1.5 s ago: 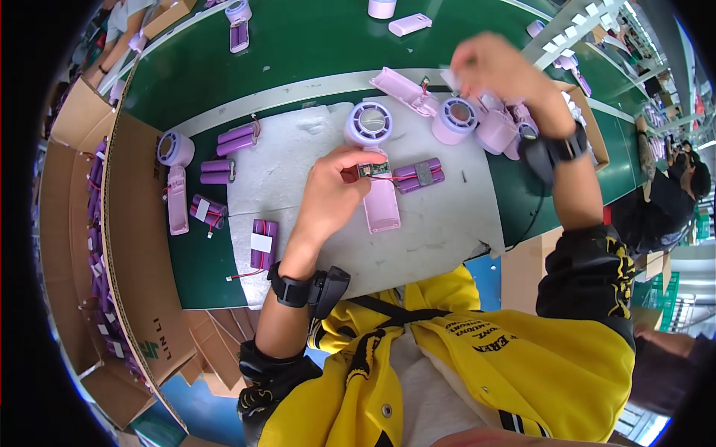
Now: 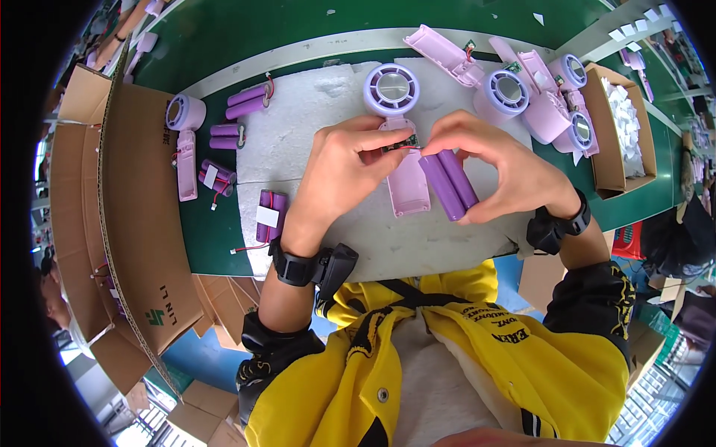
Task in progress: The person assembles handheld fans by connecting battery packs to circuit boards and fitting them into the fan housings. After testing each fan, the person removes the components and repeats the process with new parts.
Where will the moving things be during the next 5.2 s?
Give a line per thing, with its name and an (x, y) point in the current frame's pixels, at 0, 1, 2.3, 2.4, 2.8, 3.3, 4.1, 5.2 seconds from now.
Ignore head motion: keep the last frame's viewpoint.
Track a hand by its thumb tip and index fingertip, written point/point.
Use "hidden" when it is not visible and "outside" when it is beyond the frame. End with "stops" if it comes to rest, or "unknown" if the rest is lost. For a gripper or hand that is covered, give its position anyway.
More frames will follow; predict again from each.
lilac handheld fan housing: (399, 130) (399, 130) (407, 132) (407, 131) (391, 117) outside outside outside
purple battery pack: (449, 184) (413, 187) (419, 188) (421, 190) (413, 171) (346, 16) (368, 9) (368, 9)
lilac handheld fan housing: (186, 143) (186, 143) (186, 143) (186, 143) (186, 143) (186, 143) (189, 138) (399, 125)
purple battery pack: (270, 216) (270, 216) (270, 216) (270, 216) (270, 216) (270, 216) (270, 216) (289, 191)
small green circuit board: (402, 142) (411, 146) (414, 142) (417, 143) (404, 128) hidden hidden hidden
left hand: (397, 155)/(408, 129) (391, 157)/(413, 129) (419, 176)/(424, 133) (420, 177)/(427, 134) (412, 148)/(414, 106) (349, 112)/(340, 90) (196, 169)/(190, 165) (304, 199)/(299, 163)
right hand: (466, 220)/(423, 153) (428, 220)/(422, 178) (429, 160)/(420, 141) (434, 171)/(423, 148) (429, 184)/(411, 129) (364, 41)/(350, 15) (388, 165)/(381, 159) (399, 133)/(388, 109)

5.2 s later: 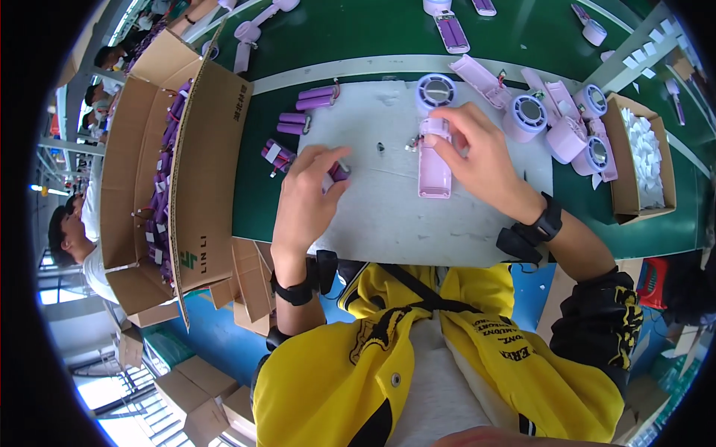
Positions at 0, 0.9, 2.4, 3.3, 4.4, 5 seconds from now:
purple battery pack: (335, 174) (449, 155) (466, 166) (473, 151) (468, 162) (468, 161)
small green circuit board: (413, 143) (412, 140) (430, 160) (414, 148) (421, 144) (441, 141)
left hand: (346, 186)/(347, 153) (422, 169)/(428, 137) (435, 174)/(443, 156) (414, 164)/(424, 152) (421, 164)/(433, 137) (426, 157)/(443, 130)
right hand: (436, 142)/(430, 120) (459, 171)/(456, 149) (450, 171)/(454, 158) (446, 162)/(453, 148) (442, 164)/(438, 153) (446, 153)/(443, 128)

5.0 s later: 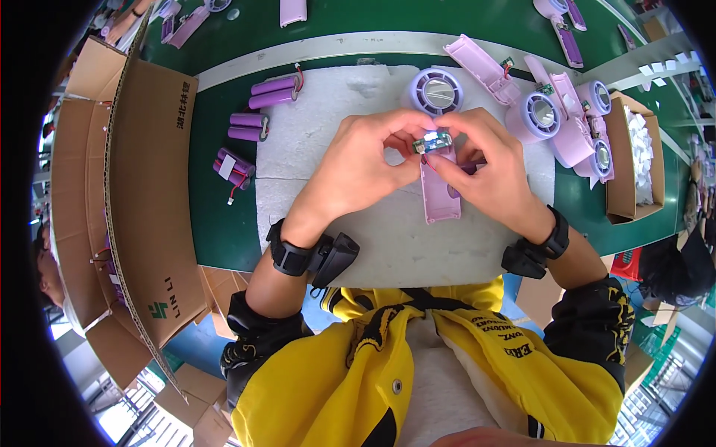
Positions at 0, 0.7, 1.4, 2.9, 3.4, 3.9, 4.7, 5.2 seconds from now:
lilac handheld fan housing: (437, 151) (436, 149) (441, 144) (439, 142) (436, 141) (427, 146) (422, 139) (421, 138)
purple battery pack: (468, 170) (460, 177) (469, 177) (467, 180) (467, 180) (466, 171) (452, 165) (465, 164)
small green circuit board: (433, 142) (441, 140) (439, 143) (434, 147) (435, 149) (428, 144) (412, 138) (412, 136)
left hand: (415, 159)/(434, 128) (417, 154)/(429, 132) (420, 161)/(433, 136) (423, 163)/(430, 137) (420, 146)/(444, 134) (416, 157)/(442, 139) (394, 152)/(418, 133) (399, 150)/(422, 130)
right hand: (437, 154)/(436, 127) (439, 151)/(439, 126) (449, 152)/(453, 137) (449, 152)/(447, 136) (448, 149)/(456, 137) (485, 185)/(490, 175) (464, 173)/(474, 172) (523, 160)/(519, 143)

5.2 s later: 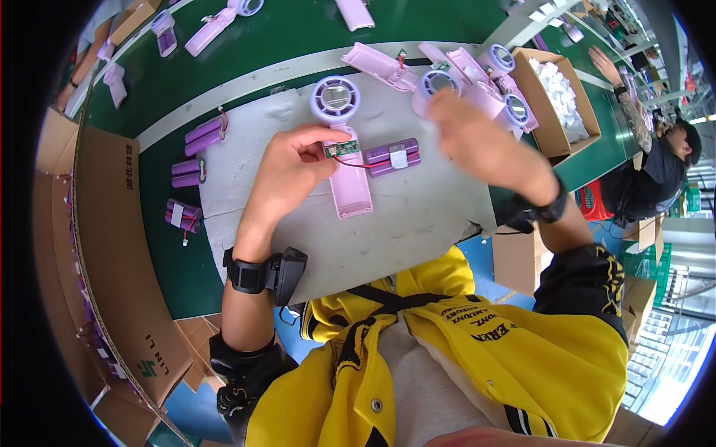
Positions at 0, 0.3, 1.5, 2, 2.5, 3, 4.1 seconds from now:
lilac handheld fan housing: (343, 143) (332, 144) (315, 150) (304, 152) (296, 157) (317, 153) (214, 39)
purple battery pack: (393, 156) (393, 156) (387, 187) (361, 186) (349, 182) (354, 195) (238, 40)
small green circuit board: (341, 148) (349, 148) (365, 143) (368, 143) (359, 143) (355, 147) hidden
left hand: (332, 164)/(349, 139) (339, 166)/(356, 139) (352, 154)/(361, 130) (351, 155)/(365, 128) (360, 169)/(365, 134) (367, 174)/(366, 134) (310, 127)/(298, 97)
right hand: (452, 138)/(443, 123) (532, 95)/(529, 76) (413, 218)/(372, 156) (389, 214)/(373, 170) (380, 206)/(377, 165) (375, 186)/(363, 147) outside

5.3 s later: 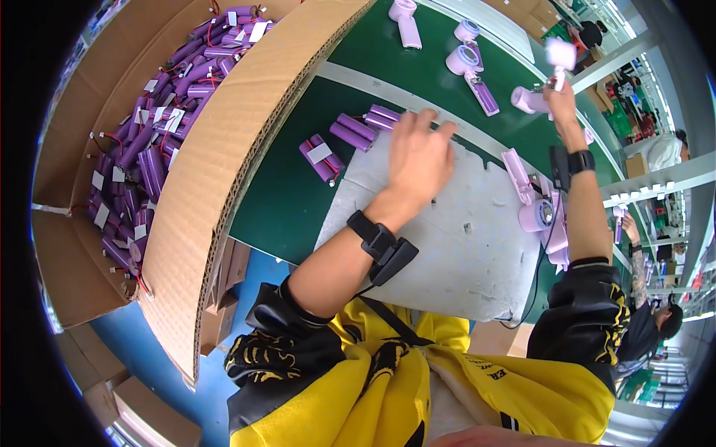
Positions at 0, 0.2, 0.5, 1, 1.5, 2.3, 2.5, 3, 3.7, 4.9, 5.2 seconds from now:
purple battery pack: (384, 117) (386, 116) (412, 124) (461, 142) (483, 142) (522, 206) (506, 212) (487, 224) (478, 224) (489, 221) (487, 220)
lilac handheld fan housing: (559, 65) (547, 50) (399, 41) (478, 90) (464, 206) (463, 204) stops
lilac handheld fan housing: (535, 103) (490, 74) (375, 80) (344, 84) stops
small green circuit board: hidden hidden hidden (460, 108) (442, 217) (432, 197) (429, 192) (430, 212) (431, 205) (434, 196) (432, 196)
left hand: (446, 153)/(455, 131) (404, 134)/(409, 116) (412, 150)/(423, 137) (456, 154)/(460, 135) (459, 136)/(456, 108) (443, 213)/(453, 180) (449, 213)/(459, 185) (435, 222)/(442, 206) (428, 210)/(446, 205) (437, 212)/(444, 204) (439, 213)/(451, 198)
right hand: (542, 92)/(544, 78) (519, 77)/(522, 55) (403, 81)/(393, 56) (470, 103)/(461, 98) (468, 211)/(468, 195) (498, 192)/(492, 191) (468, 204)/(476, 199) (450, 218)/(458, 208) (445, 222)/(450, 214) (453, 221)/(453, 212) (452, 221)/(451, 213)

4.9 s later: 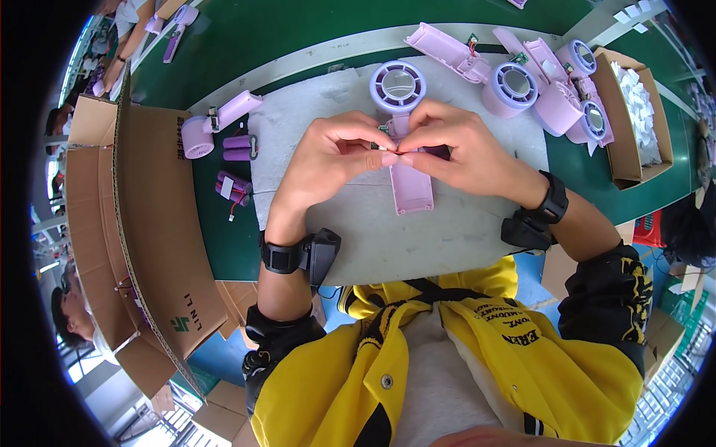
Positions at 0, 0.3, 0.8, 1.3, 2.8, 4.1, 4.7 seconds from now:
purple battery pack: (436, 152) (436, 151) (436, 153) (433, 153) (442, 154) (432, 161) (447, 163)
small green circuit board: (385, 141) (380, 143) (384, 136) (381, 136) (407, 127) (405, 128) (414, 137)
left hand: (387, 162)/(390, 149) (387, 164)/(392, 139) (381, 160)/(387, 132) (377, 158)/(383, 131) (385, 147)/(397, 118) (399, 148)/(402, 118) (405, 156)/(409, 122)
right hand: (414, 161)/(405, 152) (415, 161)/(406, 154) (416, 161)/(408, 154) (413, 159)/(405, 154) (413, 142)/(405, 109) (412, 132)/(417, 117) (425, 142)/(426, 131)

